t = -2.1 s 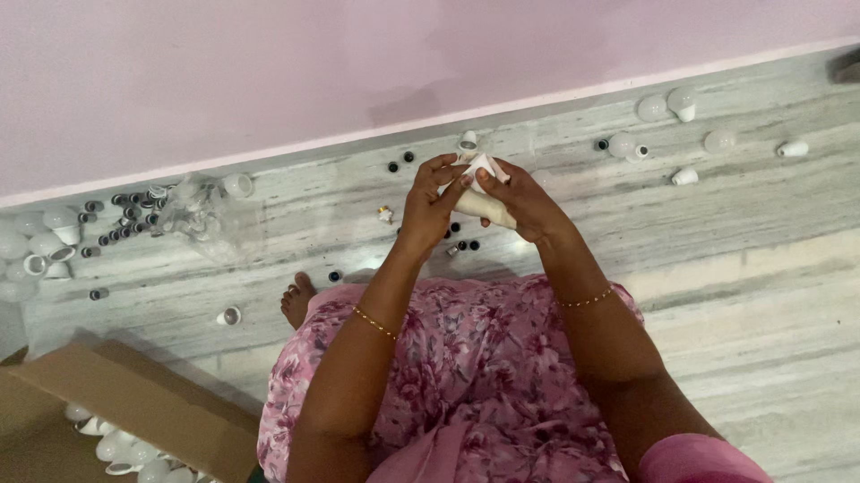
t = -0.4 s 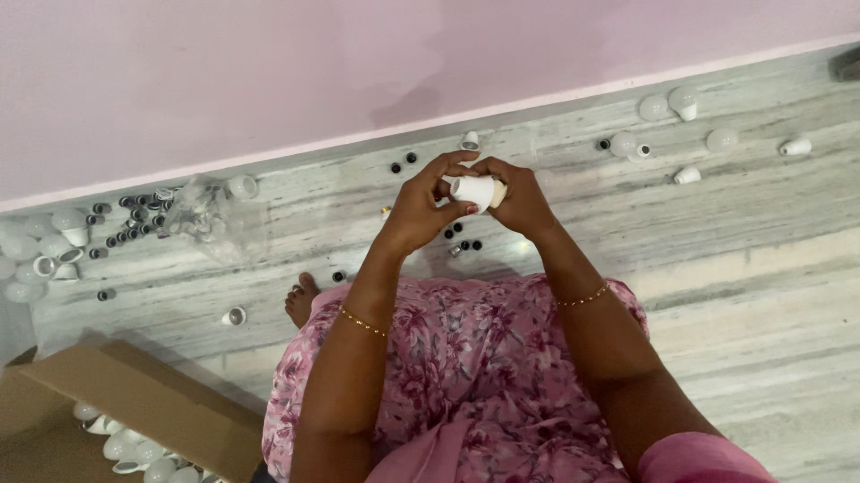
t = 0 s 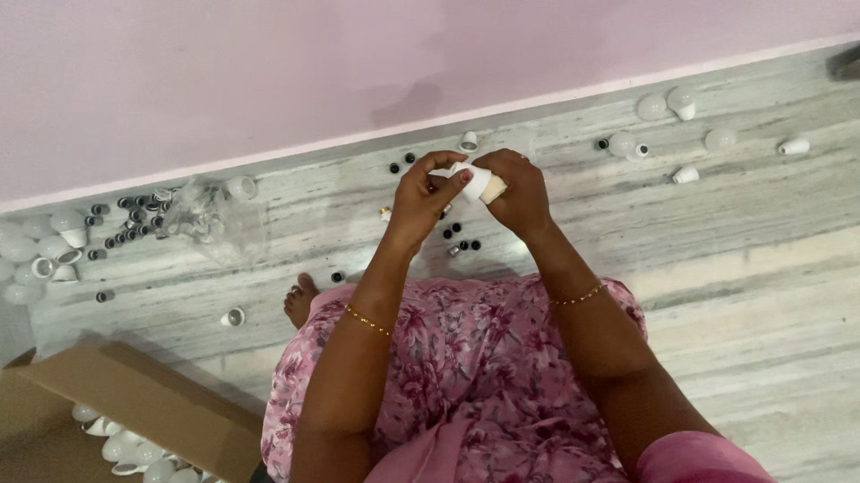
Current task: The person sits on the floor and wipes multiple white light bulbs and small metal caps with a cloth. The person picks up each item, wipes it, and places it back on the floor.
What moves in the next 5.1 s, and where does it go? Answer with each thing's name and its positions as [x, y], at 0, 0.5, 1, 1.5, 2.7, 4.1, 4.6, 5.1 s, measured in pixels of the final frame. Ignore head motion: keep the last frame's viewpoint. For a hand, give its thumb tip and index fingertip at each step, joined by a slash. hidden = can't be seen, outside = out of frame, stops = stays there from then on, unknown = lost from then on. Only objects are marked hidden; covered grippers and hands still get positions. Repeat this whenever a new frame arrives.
cream cloth: [493, 189] [504, 189] [504, 190] [510, 189] [504, 193] [504, 196] [498, 198] [477, 227]
white plastic bulb housing: [470, 180] [481, 178] [483, 178] [488, 178] [483, 179] [484, 184] [479, 191] [476, 202]
left hand: [467, 177]/[464, 160] [473, 189]/[473, 152] [480, 195]/[480, 151] [483, 196]/[481, 158] [483, 195]/[472, 150] [482, 198]/[480, 162] [477, 196]/[484, 152] [488, 210]/[502, 166]
right hand: [471, 181]/[475, 167] [476, 183]/[477, 170] [471, 184]/[477, 172] [473, 184]/[475, 168] [475, 179]/[480, 165] [473, 179]/[479, 171] [469, 193]/[465, 176] [469, 203]/[463, 193]

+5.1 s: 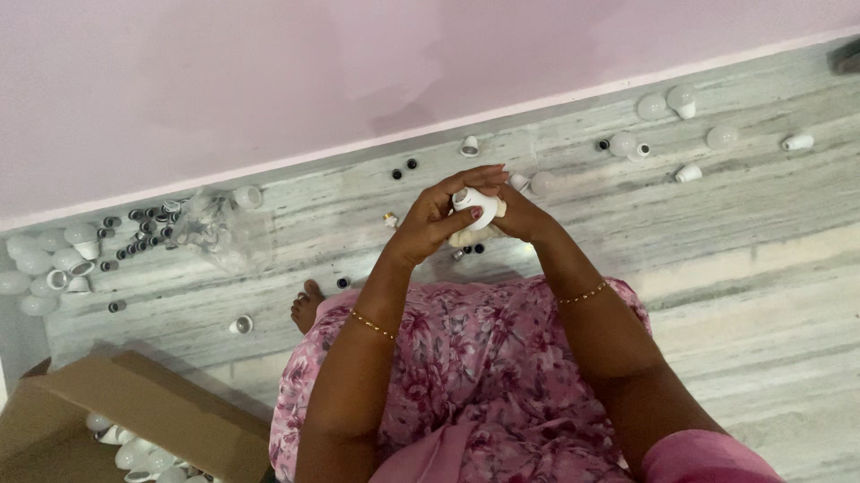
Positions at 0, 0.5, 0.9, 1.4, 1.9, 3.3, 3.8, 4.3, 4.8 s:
cream cloth: [477, 231] [495, 190] [500, 160] [467, 173] [464, 180] [504, 164] [513, 239] [503, 224] [498, 222]
white plastic bulb housing: [474, 207] [467, 189] [455, 173] [458, 185] [461, 192] hidden hidden hidden hidden
left hand: [485, 213]/[498, 171] [475, 205]/[480, 158] [449, 173]/[446, 167] [453, 189]/[457, 184] [454, 186]/[456, 183] [173, 251]/[163, 235] [491, 248]/[476, 221] [497, 254]/[480, 224] [500, 260]/[483, 229]
right hand: [468, 208]/[462, 198] [478, 193]/[475, 177] [491, 150]/[493, 140] [452, 200]/[466, 152] [448, 207]/[456, 164] [496, 154]/[500, 151] [505, 220]/[513, 216] [506, 226]/[500, 215] [503, 226]/[496, 212]

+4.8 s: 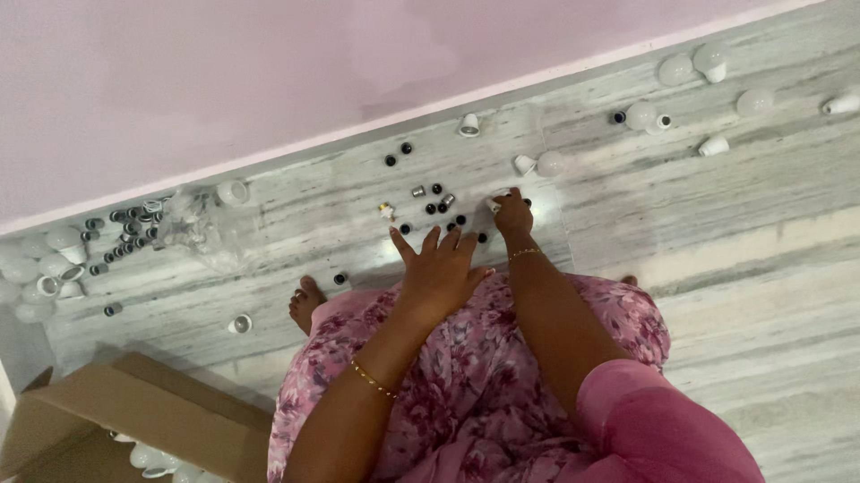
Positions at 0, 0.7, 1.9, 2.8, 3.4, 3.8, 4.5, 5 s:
cream cloth: [493, 207] [449, 194] [475, 189] [472, 220] [465, 223] [487, 195] [481, 231] [489, 212]
white plastic bulb housing: [505, 196] [415, 185] [463, 201] [472, 191] [406, 176] [427, 203] [464, 224] [459, 214]
left hand: [488, 272]/[469, 235] [426, 206]/[409, 177] [453, 206]/[451, 181] [457, 206]/[462, 187] [403, 183]/[406, 170] [446, 212]/[421, 179] [464, 247]/[470, 215] [453, 219]/[451, 197]
right hand: [498, 211]/[490, 196] [437, 192]/[434, 173] [448, 218]/[464, 178] [469, 199]/[459, 191] [460, 213]/[456, 201] [480, 187]/[479, 178] [465, 223]/[459, 209] [460, 211]/[461, 193]

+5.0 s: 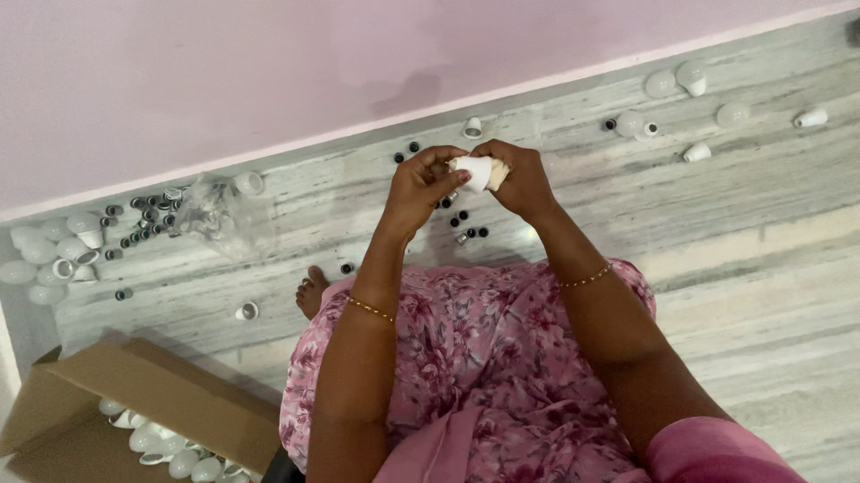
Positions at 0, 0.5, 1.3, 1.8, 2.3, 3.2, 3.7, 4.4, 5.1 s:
cream cloth: [497, 174] [492, 178] [497, 172] [496, 170] [489, 172] [490, 178] [495, 172] [468, 153] [470, 171]
white plastic bulb housing: [472, 173] [466, 173] [471, 171] [471, 166] [465, 163] [472, 171] [433, 144] [447, 159] [459, 168]
left hand: [467, 175]/[465, 157] [463, 166]/[459, 151] [466, 182]/[466, 151] [465, 170]/[458, 147] [466, 166]/[456, 143] [473, 186]/[470, 155] [441, 163]/[431, 120] [441, 159]/[438, 152] [457, 171]/[458, 166]
right hand: [471, 174]/[473, 156] [468, 171]/[471, 155] [468, 173]/[470, 153] [472, 163]/[476, 148] [469, 163]/[475, 146] [469, 173]/[467, 162] [483, 163]/[476, 162] [471, 161]/[465, 135] [457, 189]/[467, 165]

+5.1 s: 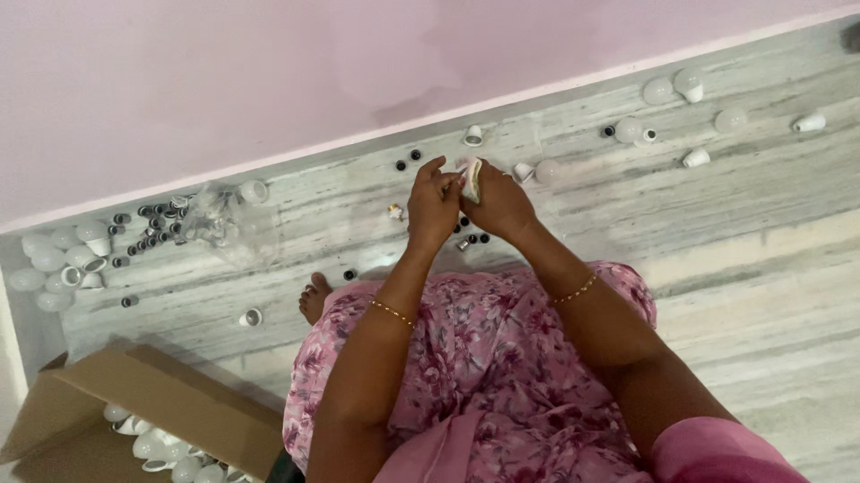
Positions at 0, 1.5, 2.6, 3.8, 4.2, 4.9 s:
cream cloth: [472, 178] [501, 161] [491, 164] [501, 179] [499, 185] [496, 199]
white plastic bulb housing: [461, 176] [442, 169] [463, 180] [476, 172] [474, 178] [482, 184]
left hand: [459, 179]/[460, 174] [431, 153]/[432, 152] [466, 178]/[465, 171] [471, 184]/[473, 153] [472, 186]/[463, 146] [475, 197]/[477, 164]
right hand: [460, 197]/[469, 173] [500, 149]/[493, 144] [476, 177]/[483, 150] [475, 174]/[478, 160] [471, 181]/[472, 172] [480, 189]/[483, 171]

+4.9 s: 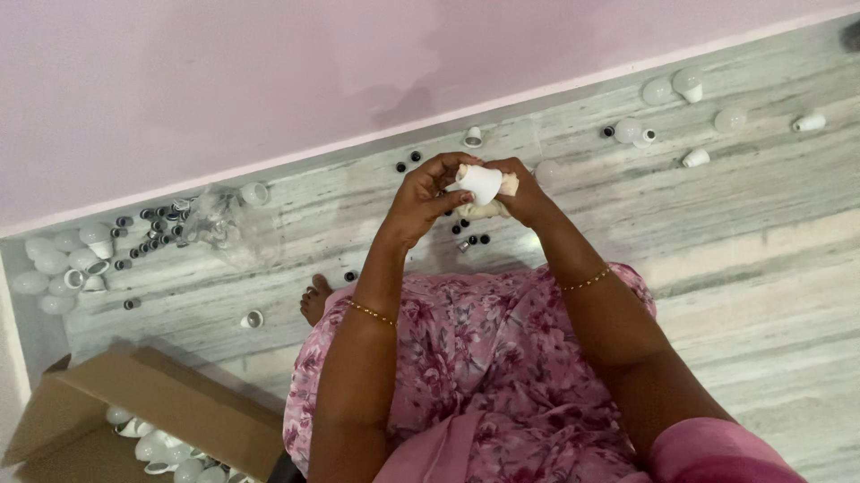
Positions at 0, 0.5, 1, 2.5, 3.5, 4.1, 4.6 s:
cream cloth: [494, 199] [500, 182] [501, 161] [545, 206] [471, 176] [468, 157] [468, 160]
white plastic bulb housing: [480, 184] [473, 176] [329, 143] hidden hidden hidden hidden
frosted bulb dome: [548, 173] [548, 173] hidden [552, 180] hidden [424, 157] [420, 148]
white plastic bulb housing: hidden hidden hidden [528, 181] [495, 141] [527, 130] [528, 134]
left hand: [473, 196]/[474, 163] [471, 187]/[467, 156] [330, 151]/[319, 130] [544, 324]/[554, 276] [450, 172]/[456, 176] [455, 167]/[437, 157] [454, 164]/[426, 153]
right hand: [479, 188]/[481, 170] [468, 178]/[469, 170] [495, 143]/[485, 145] [548, 201]/[542, 162] [455, 178]/[452, 141] [481, 138]/[474, 124] [467, 164]/[482, 134]

